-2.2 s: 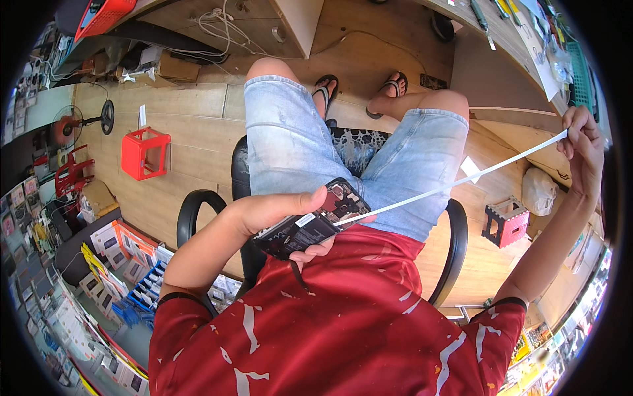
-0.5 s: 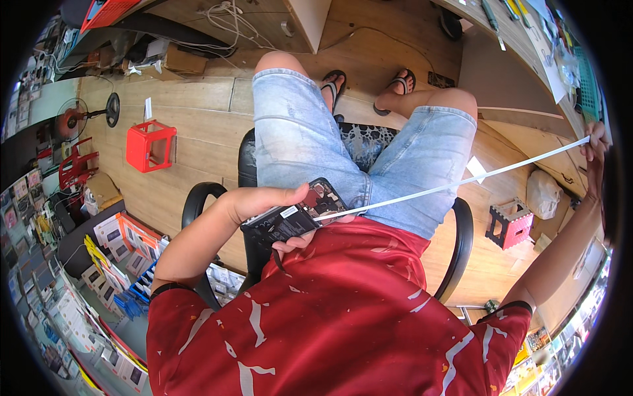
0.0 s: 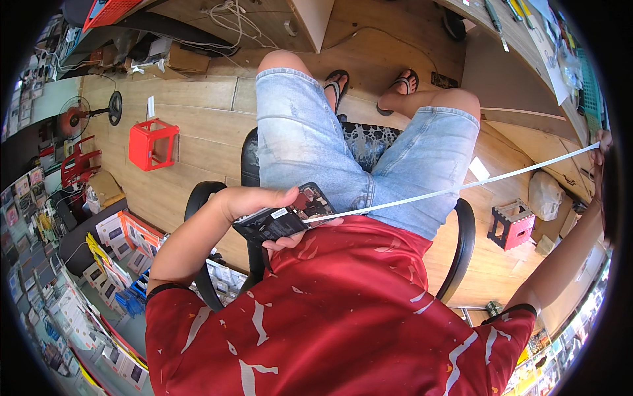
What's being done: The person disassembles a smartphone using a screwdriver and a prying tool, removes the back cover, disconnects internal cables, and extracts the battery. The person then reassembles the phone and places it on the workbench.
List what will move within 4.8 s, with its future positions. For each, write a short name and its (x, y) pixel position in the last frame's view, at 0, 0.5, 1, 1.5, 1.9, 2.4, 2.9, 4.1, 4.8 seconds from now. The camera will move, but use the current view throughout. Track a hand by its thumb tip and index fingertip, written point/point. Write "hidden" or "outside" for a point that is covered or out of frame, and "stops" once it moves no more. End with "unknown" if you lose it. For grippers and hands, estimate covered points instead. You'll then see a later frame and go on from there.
opened smartphone body: (285, 217) (275, 218) (307, 191) (325, 181) (340, 184) (341, 193) (340, 195) (357, 184) (358, 187)
black phone battery: (274, 225) (263, 226) (298, 207) (321, 196) (334, 198) (332, 209) (333, 214) (345, 201) (346, 205)
left hand: (296, 186)/(333, 225) (282, 186)/(319, 222) (289, 145)/(357, 177) (293, 124)/(379, 149) (302, 134)/(383, 161) (335, 158)/(376, 152) (330, 190)/(369, 165) (362, 241)/(369, 202) (366, 244)/(374, 197)

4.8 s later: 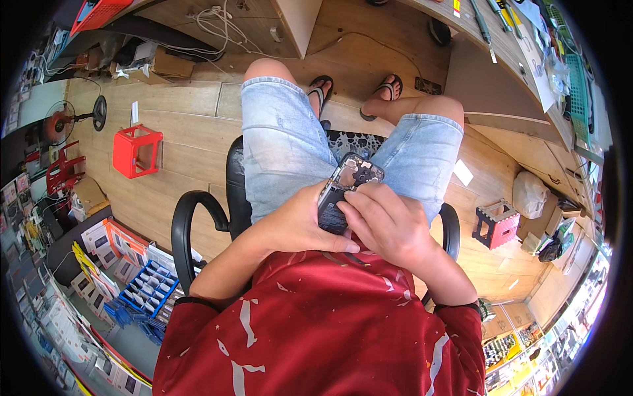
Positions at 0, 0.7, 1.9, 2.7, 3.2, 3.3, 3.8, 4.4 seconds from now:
left hand: (353, 248)/(360, 202) (353, 245)/(362, 199) (353, 243)/(366, 198) (348, 235)/(362, 188) (353, 243)/(366, 195) (351, 246)/(363, 201) (348, 245)/(359, 204) (348, 250)/(358, 212)
right hand: (352, 209)/(353, 193) (351, 206)/(355, 188) (355, 206)/(357, 197) (360, 220)/(356, 191) (356, 213)/(356, 200) (357, 203)/(359, 194) (352, 209)/(357, 188) (354, 203)/(358, 194)

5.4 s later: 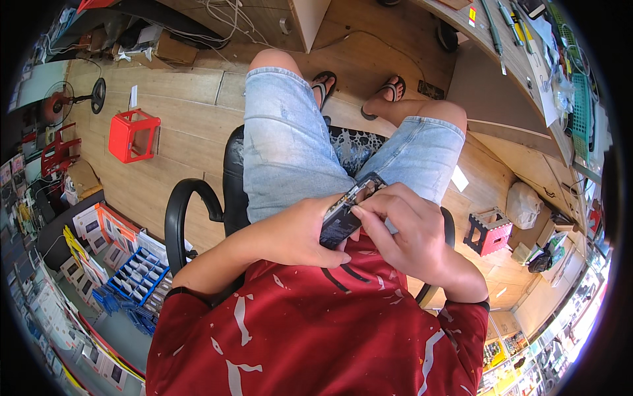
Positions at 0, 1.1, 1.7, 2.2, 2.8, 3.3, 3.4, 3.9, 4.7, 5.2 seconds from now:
right hand: (361, 212)/(368, 207) (362, 213)/(367, 206) (365, 217)/(369, 208) (365, 218)/(369, 209) (366, 216)/(370, 209) (370, 215)/(377, 207) (369, 214)/(376, 208) (366, 224)/(377, 216) (371, 226)/(362, 214) (357, 223)/(361, 209)

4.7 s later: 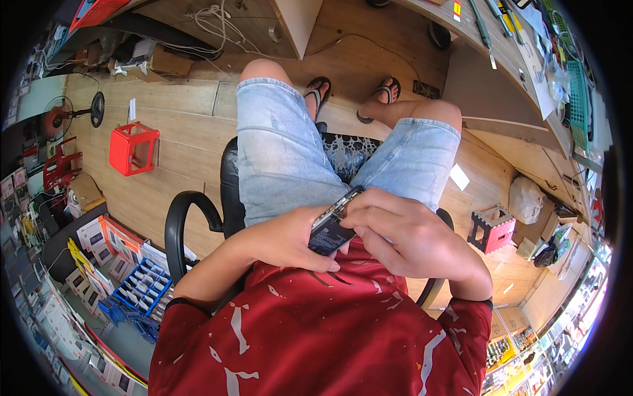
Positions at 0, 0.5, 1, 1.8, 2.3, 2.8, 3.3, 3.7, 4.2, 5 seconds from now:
opened smartphone body: (336, 221) (335, 216) (336, 214) (336, 215) (338, 217) (337, 221) (335, 224) (334, 225) (329, 226) (312, 222)
black phone battery: (330, 236) (328, 232) (329, 229) (328, 229) (327, 229) (324, 233) (321, 235) (319, 237) (314, 236) (297, 232)
white stretchy adhesive strip: hidden hidden hidden (349, 212) (359, 210) (367, 210) (382, 209) (390, 208) (402, 203) (403, 187)
left hand: (334, 269)/(349, 237) (336, 267)/(349, 234) (336, 262)/(347, 232) (332, 263)/(348, 229) (327, 264)/(349, 228) (324, 268)/(348, 229) (321, 269)/(335, 243) (317, 273)/(334, 243) (312, 273)/(328, 244) (295, 268)/(313, 241)
right hand: (363, 234)/(352, 222) (348, 230)/(351, 217) (362, 226)/(352, 206) (371, 218)/(366, 209) (394, 217)/(388, 204) (410, 208)/(413, 203) (439, 201)/(443, 196) (459, 196)/(464, 189) (487, 186)/(490, 180) (503, 158)/(508, 157)

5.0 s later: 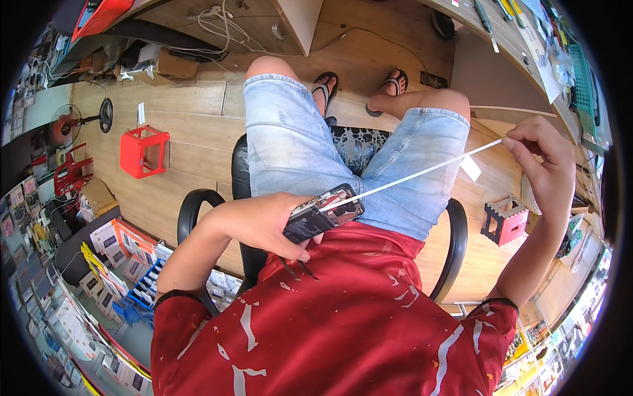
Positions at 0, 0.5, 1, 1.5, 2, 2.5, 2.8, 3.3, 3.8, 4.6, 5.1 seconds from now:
opened smartphone body: (323, 214) (316, 211) (304, 214) (299, 223) (293, 223) (286, 216) (295, 201) (328, 196) (348, 166) (350, 162) (348, 157)
black phone battery: (309, 225) (300, 223) (289, 225) (284, 231) (280, 231) (272, 225) (282, 214) (316, 212) (340, 183) (339, 175) (336, 177)
white stretchy adhesive strip: (412, 176) (413, 175) (415, 173) (418, 176) (420, 174) (564, 144) (549, 93) (522, 60) (527, 64) stops
left hand: (307, 261)/(325, 233) (294, 258)/(315, 232) (285, 262)/(304, 236) (276, 267)/(300, 241) (270, 265)/(296, 242) (265, 259)/(285, 240) (278, 251)/(300, 229) (315, 253)/(336, 225) (347, 224)/(362, 192) (357, 209)/(365, 169) (361, 201)/(361, 148)
right hand: (511, 143)/(516, 142) (522, 138)/(527, 138) (531, 134)/(536, 135) (542, 132)/(545, 132) (551, 127)/(552, 127) (569, 136)/(567, 131) (550, 101)/(550, 89) (527, 64)/(528, 65) (533, 75)/(536, 66) (334, 187)/(359, 176) (342, 172)/(349, 171)

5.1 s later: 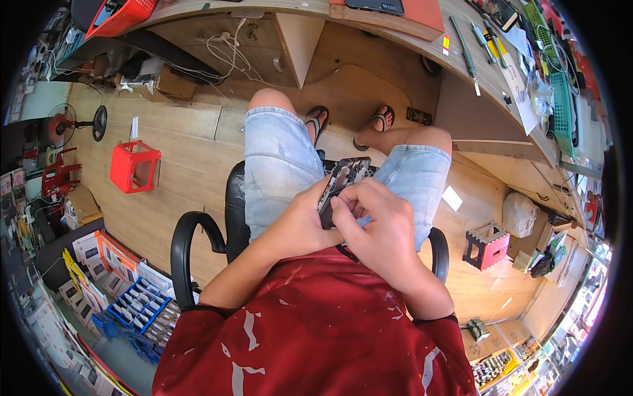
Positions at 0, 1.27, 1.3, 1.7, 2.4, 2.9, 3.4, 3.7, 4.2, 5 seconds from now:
opened smartphone body: (341, 190) (333, 192) (332, 193) (335, 183) (342, 186) (333, 179) (355, 187) stops
black phone battery: (329, 208) (448, 113) (463, 89) outside outside hidden hidden hidden hidden hidden
left hand: (351, 230)/(353, 182) (343, 228)/(351, 200) (342, 226)/(350, 200) (343, 210)/(351, 191) (346, 214)/(356, 195) (342, 207)/(352, 187) (359, 233)/(383, 186) (363, 209)/(378, 183) (366, 211)/(372, 176) (355, 222)/(371, 170)
right hand: (337, 203)/(343, 203) (454, 126)/(456, 108) (473, 97)/(474, 80) outside outside (480, 11)/outside (393, 244)/(397, 194) (387, 203)/(399, 180) (373, 203)/(379, 180) (367, 219)/(372, 178)

